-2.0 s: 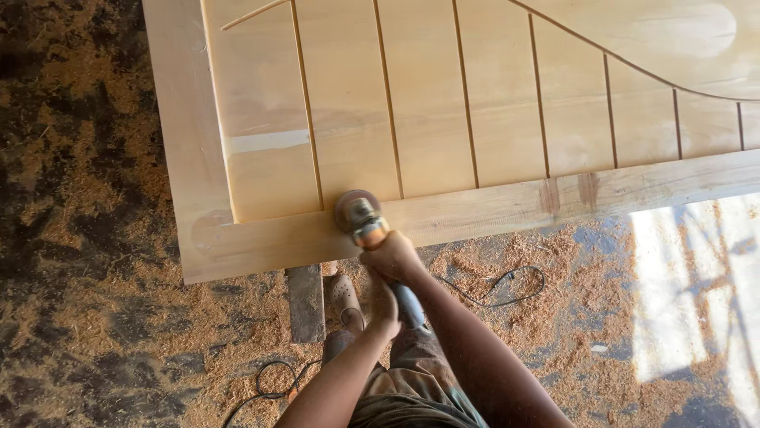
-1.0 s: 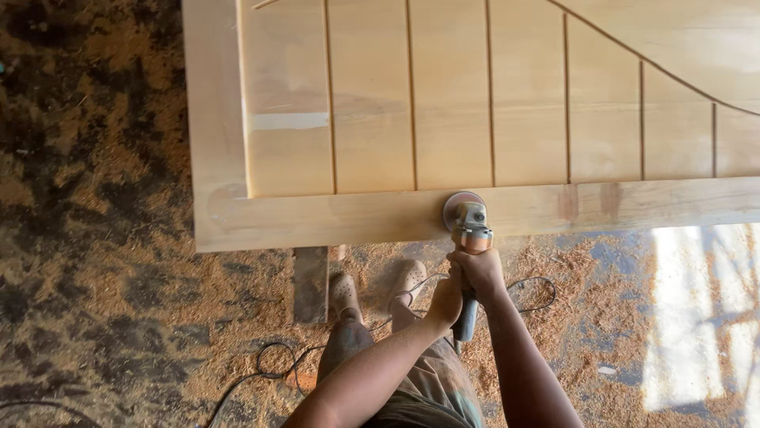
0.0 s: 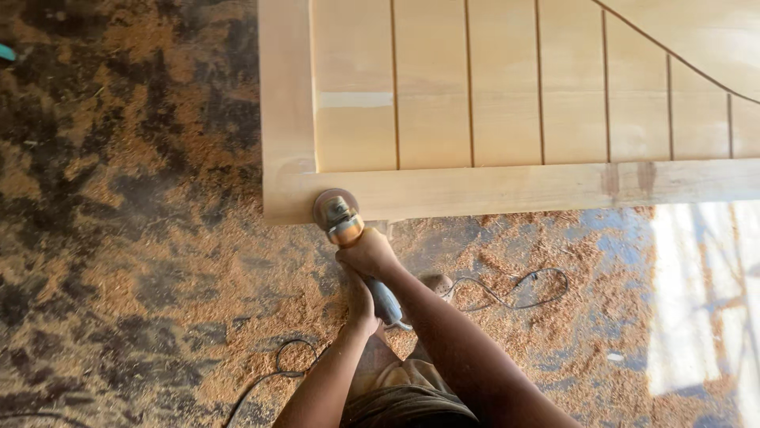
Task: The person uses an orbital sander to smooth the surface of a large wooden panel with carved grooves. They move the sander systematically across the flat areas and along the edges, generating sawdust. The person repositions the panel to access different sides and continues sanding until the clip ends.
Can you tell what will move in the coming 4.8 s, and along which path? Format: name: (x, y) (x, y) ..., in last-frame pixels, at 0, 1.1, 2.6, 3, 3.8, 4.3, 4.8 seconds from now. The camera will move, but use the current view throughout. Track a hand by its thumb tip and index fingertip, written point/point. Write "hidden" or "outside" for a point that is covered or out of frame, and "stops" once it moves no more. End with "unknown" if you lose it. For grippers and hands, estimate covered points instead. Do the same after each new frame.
orange and grey corded disc sander: (350, 239) (568, 227) (481, 216) (424, 213) (607, 222) (594, 202) (518, 190)
left hand: (345, 262)/(378, 266) (546, 241)/(562, 272) (458, 228)/(481, 244) (423, 232)/(449, 244) (588, 234)/(603, 260) (572, 213)/(582, 242) (505, 208)/(531, 228)
right hand: (343, 260)/(353, 251) (545, 233)/(548, 233) (461, 228)/(464, 224) (419, 233)/(424, 228) (589, 230)/(592, 228) (580, 206)/(581, 208) (505, 203)/(508, 200)

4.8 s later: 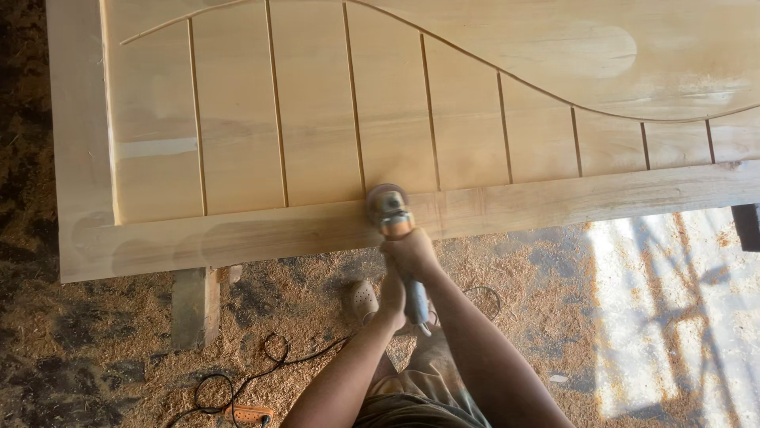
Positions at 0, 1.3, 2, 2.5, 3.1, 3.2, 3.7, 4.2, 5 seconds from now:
orange and grey corded disc sander: (399, 234) (482, 237) (513, 228) (442, 243) (508, 238) (489, 242) (384, 250) (367, 283) (519, 247)
left hand: (386, 255)/(418, 273) (466, 262)/(494, 280) (492, 241)/(517, 269) (444, 266)/(474, 279) (486, 254)/(508, 281) (468, 256)/(491, 282) (368, 270)/(399, 286) (361, 302)/(394, 312) (496, 258)/(504, 288)
right hand: (384, 251)/(392, 245) (469, 254)/(473, 250) (492, 238)/(496, 237) (440, 261)/(447, 256) (486, 247)/(489, 249) (468, 251)/(473, 252) (367, 265)/(376, 265) (360, 304)/(366, 293) (494, 252)/(497, 248)

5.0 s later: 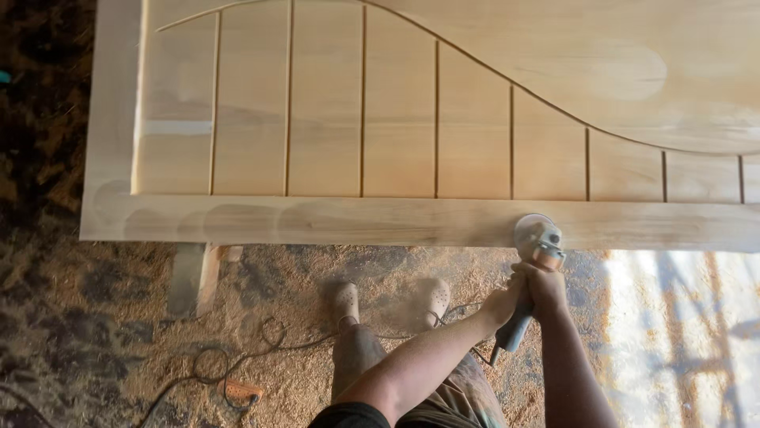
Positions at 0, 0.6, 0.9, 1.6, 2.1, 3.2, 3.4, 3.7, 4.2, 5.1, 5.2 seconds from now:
orange and grey corded disc sander: (543, 265) (415, 244) (339, 244) (458, 265) (342, 257) (512, 235) (438, 232) (361, 243) (557, 246) (553, 236) (528, 234)
left hand: (517, 274)/(524, 307) (398, 262)/(419, 290) (324, 264)/(357, 277) (432, 285)/(449, 313) (359, 271)/(386, 286) (495, 254)/(514, 280) (428, 252)/(453, 267) (360, 266)/(385, 258) (534, 266)/(559, 282) (537, 255)/(564, 277) (514, 254)/(542, 272)
right hand: (514, 268)/(519, 263) (394, 254)/(401, 254) (321, 258)/(332, 255) (425, 266)/(432, 266) (337, 278)/(346, 272) (490, 246)/(498, 245) (421, 243)/(430, 245) (361, 263)/(370, 257) (539, 258)/(546, 257) (534, 248)/(539, 247) (513, 247)/(518, 247)

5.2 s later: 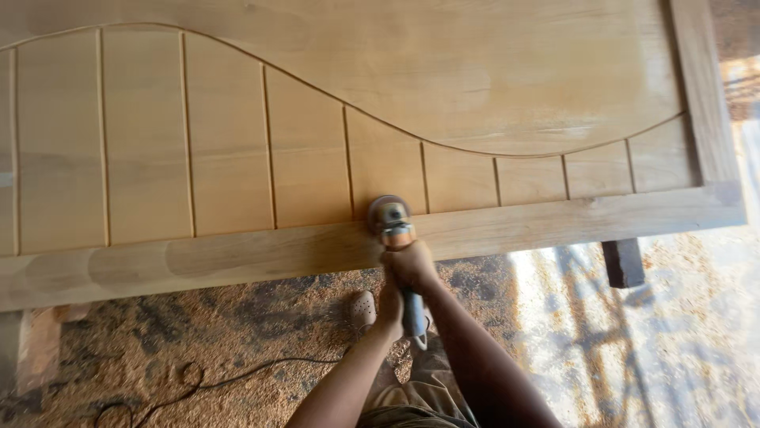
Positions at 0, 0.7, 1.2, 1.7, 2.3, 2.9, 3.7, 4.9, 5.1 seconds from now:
orange and grey corded disc sander: (400, 245) (502, 250) (593, 256) (576, 248) (517, 245) (543, 257) (624, 275) (381, 260) (391, 272)
left hand: (388, 265)/(416, 279) (491, 271)/(515, 286) (577, 272)/(596, 295) (560, 263)/(576, 292) (496, 262)/(521, 283) (533, 278)/(556, 296) (601, 289)/(615, 319) (372, 289)/(408, 296) (388, 294)/(424, 299)
right hand: (386, 259)/(392, 258) (487, 267)/(493, 263) (574, 265)/(577, 265) (557, 255)/(561, 252) (499, 256)/(504, 258) (531, 270)/(537, 271) (602, 283)/(601, 281) (374, 282)/(381, 277) (387, 294)/(395, 287)

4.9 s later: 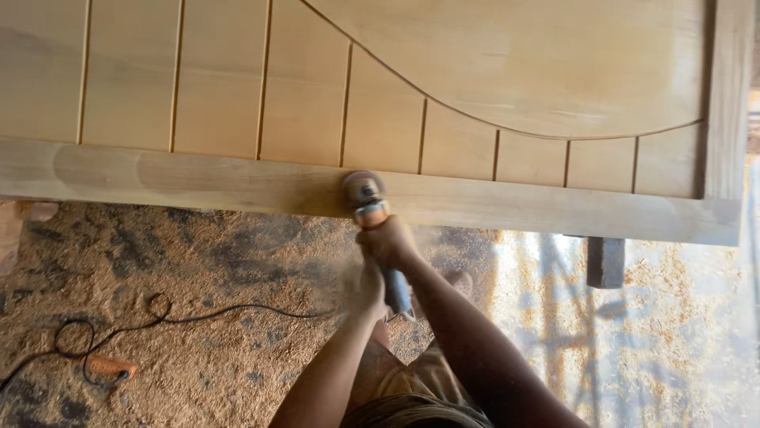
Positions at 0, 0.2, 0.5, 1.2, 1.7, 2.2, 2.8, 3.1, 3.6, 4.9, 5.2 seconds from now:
orange and grey corded disc sander: (374, 222) (382, 235) (462, 242) (566, 247) (394, 216) (473, 239) (341, 220) (315, 233) (474, 258) (362, 217) (310, 215)
left hand: (361, 249)/(395, 262) (376, 257)/(410, 268) (446, 262)/(474, 280) (539, 257)/(551, 290) (401, 243)/(426, 246) (448, 248)/(472, 268) (323, 241)/(357, 252) (325, 252)/(360, 260) (447, 264)/(468, 291) (339, 235)/(369, 254) (304, 237)/(339, 244)
right hand: (363, 242)/(372, 239) (375, 255)/(384, 251) (448, 259)/(457, 254) (541, 248)/(544, 248) (392, 236)/(400, 234) (454, 246)/(457, 243) (329, 230)/(335, 233) (312, 253)/(318, 245) (451, 264)/(457, 259) (342, 229)/(350, 231) (305, 234)/(318, 230)

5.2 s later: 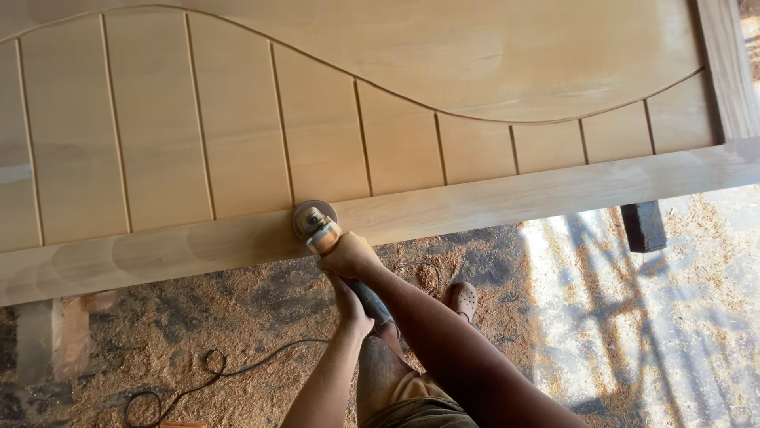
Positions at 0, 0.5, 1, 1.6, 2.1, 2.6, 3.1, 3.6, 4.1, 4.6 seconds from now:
orange and grey corded disc sander: (329, 245) (469, 243) (619, 234) (530, 230) (476, 243) (593, 243) (684, 232) (662, 227) (605, 225) (531, 231)
left hand: (327, 268)/(362, 267) (456, 262)/(484, 272) (600, 246)/(616, 271) (519, 248)/(546, 265) (467, 271)/(485, 268) (584, 266)/(592, 271) (666, 247)/(677, 267) (641, 242)/(659, 264) (590, 242)/(612, 259) (526, 257)/(552, 260)
right hand: (328, 266)/(339, 258) (462, 258)/(471, 254) (598, 243)/(599, 242) (513, 244)/(518, 244) (480, 264)/(485, 257) (595, 257)/(595, 255) (671, 239)/(668, 240) (647, 236)/(645, 236) (591, 237)/(592, 237) (545, 251)/(546, 245)

